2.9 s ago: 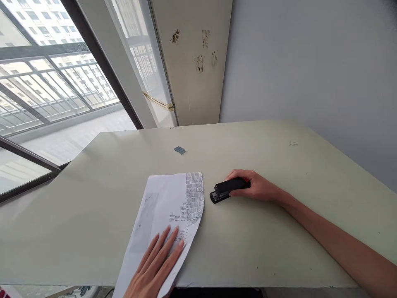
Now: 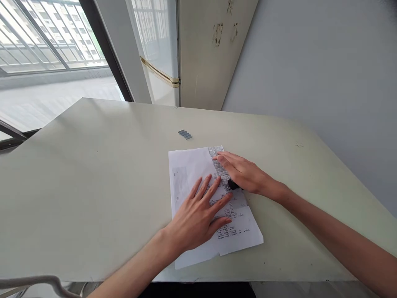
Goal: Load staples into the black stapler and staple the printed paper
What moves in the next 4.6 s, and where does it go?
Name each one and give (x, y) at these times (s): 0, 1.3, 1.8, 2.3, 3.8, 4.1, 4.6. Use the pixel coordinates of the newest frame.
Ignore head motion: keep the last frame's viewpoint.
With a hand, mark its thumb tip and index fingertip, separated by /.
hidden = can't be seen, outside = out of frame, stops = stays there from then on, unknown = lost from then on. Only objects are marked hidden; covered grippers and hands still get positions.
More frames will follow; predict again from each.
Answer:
black stapler: (237, 182) (236, 183) (235, 185) (251, 178) (244, 175) (243, 175) (248, 172)
printed paper: (208, 201) (208, 201) (208, 201) (207, 202) (182, 189) stops
left hand: (231, 221)/(234, 195) (230, 220)/(231, 194) (231, 221)/(231, 194) (229, 219)/(233, 192) (210, 187)/(215, 178) (219, 170)/(221, 168) (204, 159)/(206, 161)
right hand: (218, 157)/(212, 160) (217, 158)/(212, 160) (216, 162)/(211, 161) (214, 167)/(210, 157) (261, 155)/(250, 158) (263, 154)/(251, 158) (255, 174)/(249, 167)

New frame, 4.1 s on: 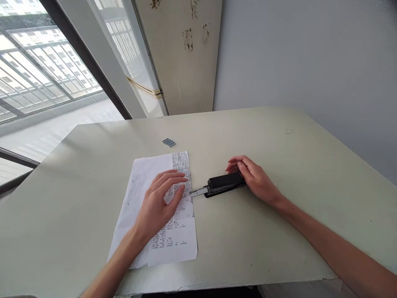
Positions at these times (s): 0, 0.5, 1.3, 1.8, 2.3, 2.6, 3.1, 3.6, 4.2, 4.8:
black stapler: (225, 184) (224, 182) (198, 187) (193, 167) (187, 139) (188, 136) stops
short staple strip: hidden hidden hidden hidden (131, 201) (145, 196) (242, 144) (284, 141) stops
left hand: (185, 187)/(190, 183) (164, 178)/(174, 178) (147, 195)/(155, 180) (158, 192)/(162, 173) (138, 178)/(152, 177) (137, 173)/(164, 167) (167, 157)/(172, 159) (160, 158)/(160, 166) (169, 144)/(170, 145) (165, 146)/(166, 150)
right hand: (238, 160)/(230, 164) (226, 185)/(219, 178) (208, 194)/(185, 193) (184, 174)/(184, 164) (182, 142)/(187, 134) (160, 191)/(160, 182) (244, 147)/(246, 147) (283, 144)/(287, 147) (253, 150)/(251, 146) (236, 157)/(232, 156)

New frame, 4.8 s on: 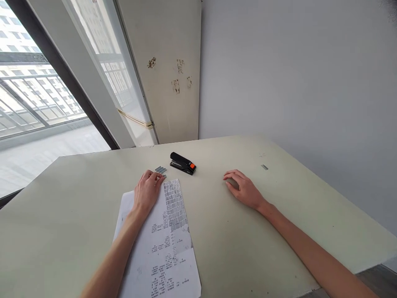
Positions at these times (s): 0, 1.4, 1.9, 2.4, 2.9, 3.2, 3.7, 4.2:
bunch of staple strips: (161, 171) (160, 173) (157, 177) (158, 176) (172, 199) (179, 215) (180, 226) (173, 233)
short staple strip: (265, 167) (261, 166) (236, 172) (224, 178) (195, 195) (187, 196) hidden hidden
left hand: (162, 177)/(163, 181) (164, 175)/(158, 167) (160, 180)/(157, 172) (163, 179)/(161, 171) (163, 195)/(177, 189) (169, 206)/(180, 196) (169, 212)/(170, 214) (158, 218)/(163, 217)
right hand: (228, 183)/(224, 182) (256, 171)/(259, 165) (242, 174)/(241, 170) (227, 182)/(225, 177) (200, 194)/(197, 193) (195, 195)/(192, 194) (200, 207)/(194, 199) (202, 210)/(200, 208)

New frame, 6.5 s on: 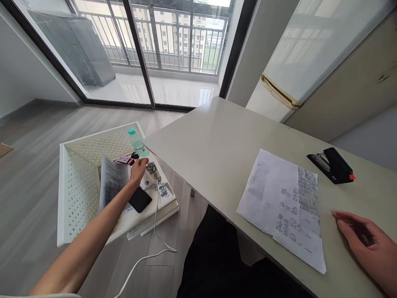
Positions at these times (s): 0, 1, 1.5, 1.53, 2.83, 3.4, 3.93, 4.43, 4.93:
wide staple strip: hidden hidden hidden hidden hidden (127, 165) (273, 169) (341, 193) (341, 203)
left hand: (149, 158)/(148, 157) (159, 196)/(158, 189) (156, 191)/(154, 184) (156, 190)/(155, 184) unknown
right hand: (338, 221)/(337, 217) (341, 222)/(338, 218) (342, 223)/(338, 218) (342, 223)/(338, 218) (342, 224)/(337, 218) (344, 224)/(336, 218) (343, 218)/(336, 213) (346, 189)/(342, 184) unknown

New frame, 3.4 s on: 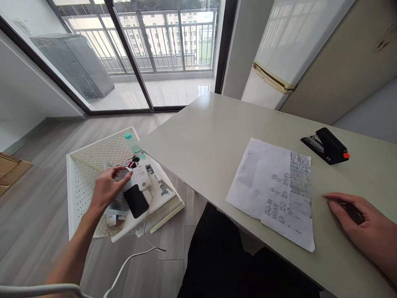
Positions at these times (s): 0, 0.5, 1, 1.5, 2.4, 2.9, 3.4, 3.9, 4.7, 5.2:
wide staple strip: (122, 168) (256, 158) (324, 174) (324, 184) (324, 204) (322, 210) (328, 215) (323, 214) stops
left hand: (133, 172)/(128, 169) (257, 165)/(256, 155) (296, 172)/(297, 143) (153, 184)/(150, 187) (160, 196)/(158, 192) (166, 191)/(163, 186) (160, 190)/(158, 185) (161, 183)/(157, 180) (157, 195)/(154, 191) (154, 193)/(152, 189)
right hand: (332, 205)/(327, 200) (330, 199)/(325, 195) (329, 170)/(325, 166) unknown

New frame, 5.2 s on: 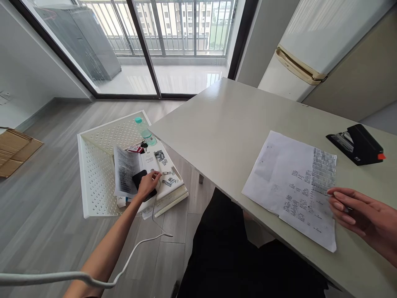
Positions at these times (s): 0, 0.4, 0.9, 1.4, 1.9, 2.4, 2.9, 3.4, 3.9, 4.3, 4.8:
wide staple strip: (349, 209) (349, 210) (349, 211) (349, 210) (350, 210) (347, 213) (315, 191) (345, 203) (367, 199) (357, 188) (349, 186)
silver staple strip: hidden hidden hidden hidden hidden (164, 184) (183, 159) (333, 194) (356, 196) (350, 186) (341, 184)
left hand: (161, 179)/(159, 175) (165, 185)/(164, 181) (165, 180)/(164, 176) (167, 182)/(166, 178) (168, 186)/(168, 181) (169, 184)/(167, 182) (185, 159)/(181, 158) (338, 192)/(328, 190) (353, 194)/(349, 188) (349, 202)/(342, 178) (353, 194)/(352, 179)
right hand: (332, 198)/(329, 196) (334, 199)/(331, 197) (335, 199)/(332, 197) (334, 199)/(331, 196) (336, 200)/(333, 197) (335, 205)/(332, 195) (334, 181)/(308, 176) (359, 177)/(319, 183) (377, 176)/(339, 178) (381, 174)/(333, 164) (373, 174)/(331, 164)

